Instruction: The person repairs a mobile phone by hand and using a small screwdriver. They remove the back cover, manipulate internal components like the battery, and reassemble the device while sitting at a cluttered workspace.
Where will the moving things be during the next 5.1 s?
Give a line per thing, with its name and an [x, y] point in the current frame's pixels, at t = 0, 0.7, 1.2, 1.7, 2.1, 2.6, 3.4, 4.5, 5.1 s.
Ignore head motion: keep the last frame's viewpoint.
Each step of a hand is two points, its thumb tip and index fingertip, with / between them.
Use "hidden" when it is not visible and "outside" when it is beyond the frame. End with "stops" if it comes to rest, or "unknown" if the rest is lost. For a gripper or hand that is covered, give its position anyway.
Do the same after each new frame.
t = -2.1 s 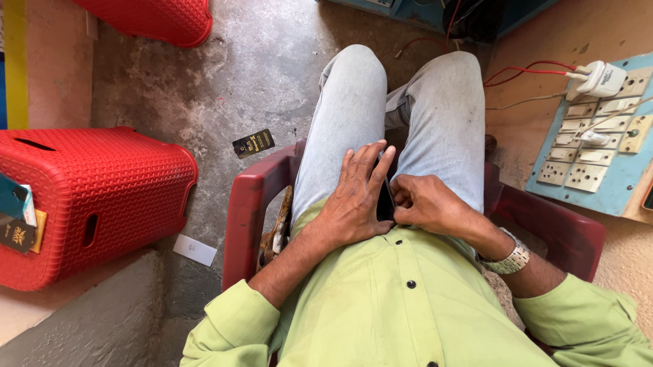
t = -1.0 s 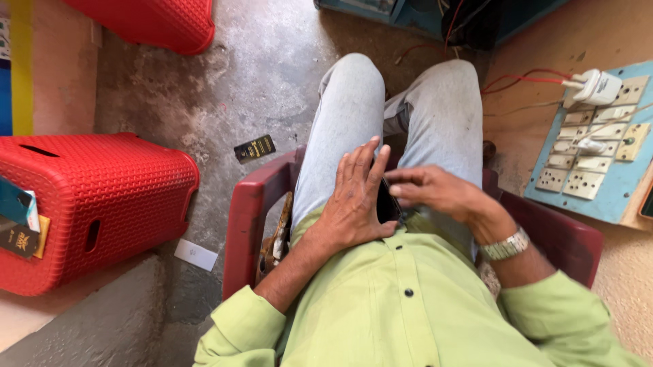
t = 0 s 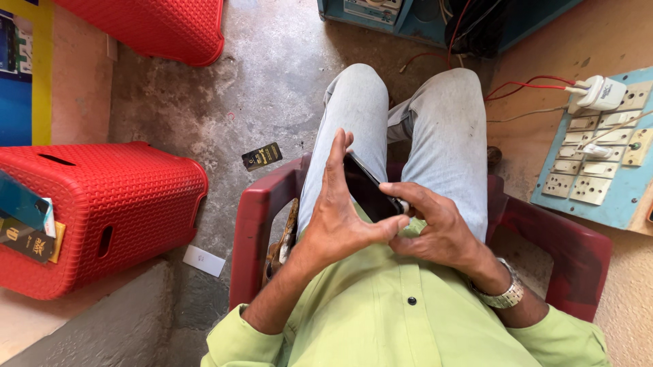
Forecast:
black smartphone: [371, 191] [395, 184] [392, 184] [385, 181] [385, 161] [355, 116] [358, 105] [351, 127] [351, 132]
left hand: [403, 222]/[335, 131] [398, 213]/[388, 176] [397, 206]/[385, 175] [406, 194]/[376, 166] [403, 173]/[372, 147] [369, 123]/[350, 97] [377, 113]/[349, 84] [371, 139]/[336, 100] [372, 142]/[338, 104]
right hand: [393, 233]/[387, 185] [430, 171]/[393, 167] [429, 164]/[392, 168] [415, 152]/[381, 154] [422, 131]/[397, 141] outside outside [414, 144]/[420, 117] [412, 151]/[406, 124]

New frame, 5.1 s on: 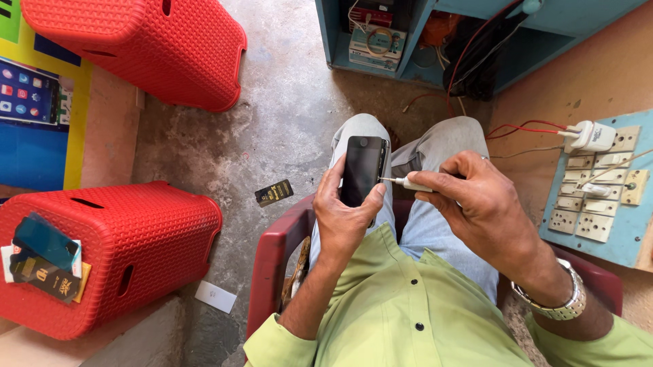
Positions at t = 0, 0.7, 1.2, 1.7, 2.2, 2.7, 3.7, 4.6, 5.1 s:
small silver screwdriver: [421, 183] [422, 189] [420, 191] [419, 194] [415, 196] [416, 199] [422, 197] stops
right hand: [420, 198]/[414, 175] [413, 199]/[408, 179] [408, 201]/[407, 183] [408, 204]/[409, 185] [406, 207]/[406, 196] [400, 211]/[409, 184] [403, 203]/[412, 184] stops

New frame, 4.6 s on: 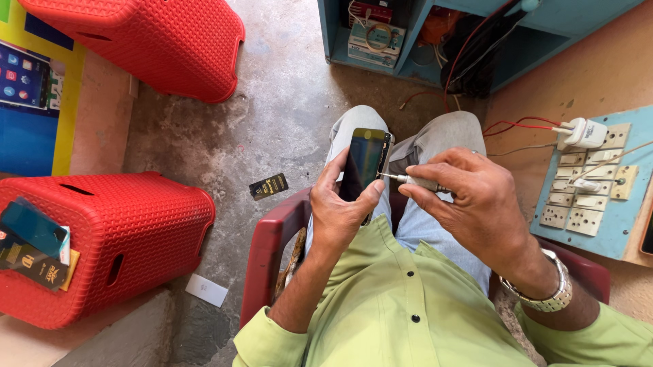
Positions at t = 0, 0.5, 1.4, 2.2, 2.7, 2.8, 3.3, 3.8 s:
left hand: [381, 183]/[354, 147] [379, 185]/[349, 144] [377, 185]/[344, 142] [375, 185]/[340, 142] [376, 184]/[338, 140] stops
right hand: [407, 191]/[414, 170] [404, 193]/[410, 173] [400, 200]/[404, 175] stops

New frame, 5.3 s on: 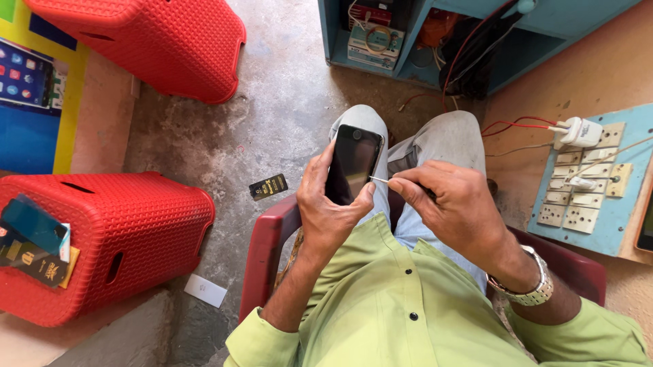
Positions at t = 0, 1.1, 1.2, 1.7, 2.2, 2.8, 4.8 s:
black smartphone: [352, 168] [358, 173] [359, 172] [358, 170] [367, 166] [369, 173] [365, 159]
small silver screwdriver: [413, 188] [445, 177] [442, 179] [431, 170] [415, 156] [423, 156] hidden
left hand: [369, 186]/[334, 139] [368, 186]/[355, 149] [370, 186]/[354, 149] [374, 189]/[340, 142] [377, 178]/[354, 139] [357, 172]/[355, 137] [327, 149]/[336, 131]
right hand: [394, 189]/[398, 176] [432, 172]/[435, 169] [429, 173]/[432, 169] [427, 175]/[427, 160] [399, 150]/[389, 125] [405, 151]/[396, 135] [461, 44]/outside

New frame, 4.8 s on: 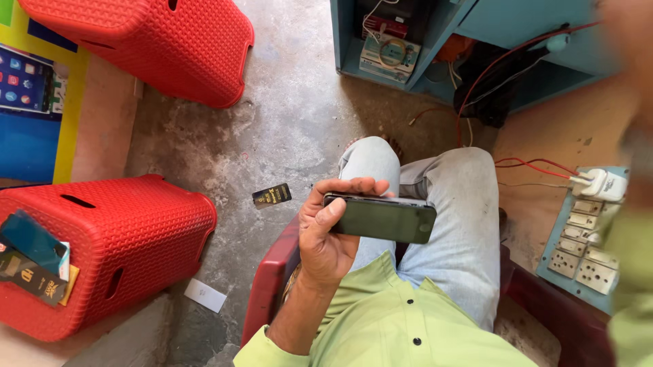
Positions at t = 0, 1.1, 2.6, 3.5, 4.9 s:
black smartphone: [377, 218] [383, 244] [409, 189] [411, 206] [410, 212]
left hand: [337, 203]/[347, 184] [347, 248]/[350, 235] [386, 166]/[405, 141] [396, 192]/[417, 154] [403, 200]/[410, 169]
right hand: [492, 94]/[534, 27] [405, 263]/[443, 236] [414, 226]/[438, 184] [415, 247]/[422, 197] [412, 257]/[422, 208]

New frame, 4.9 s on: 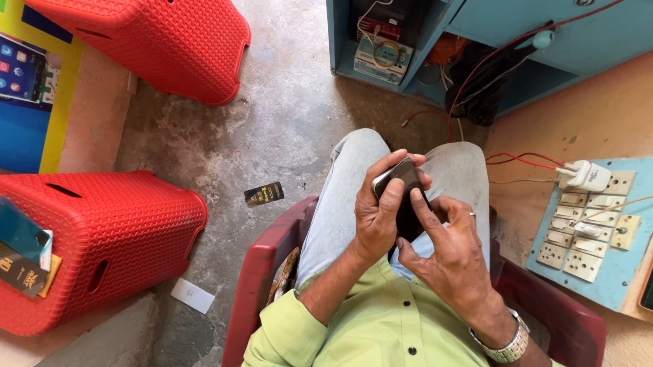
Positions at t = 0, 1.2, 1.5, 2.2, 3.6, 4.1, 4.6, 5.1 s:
black smartphone: [403, 198] [401, 200] [398, 205] [408, 229] [414, 236] [406, 232] [409, 240] [416, 243]
left hand: [396, 184]/[403, 155] [379, 177]/[386, 164] [361, 178]/[372, 165] [383, 207]/[386, 195] [404, 220]/[394, 211] [386, 212]/[377, 201] [418, 237]/[419, 224] [418, 237]/[422, 227]
right hand: [404, 244]/[414, 193] [413, 243]/[443, 198] [443, 235]/[431, 216] [439, 243]/[441, 228] [430, 237]/[428, 224] [445, 242]/[437, 226] [433, 249]/[429, 229] [433, 242]/[427, 228]

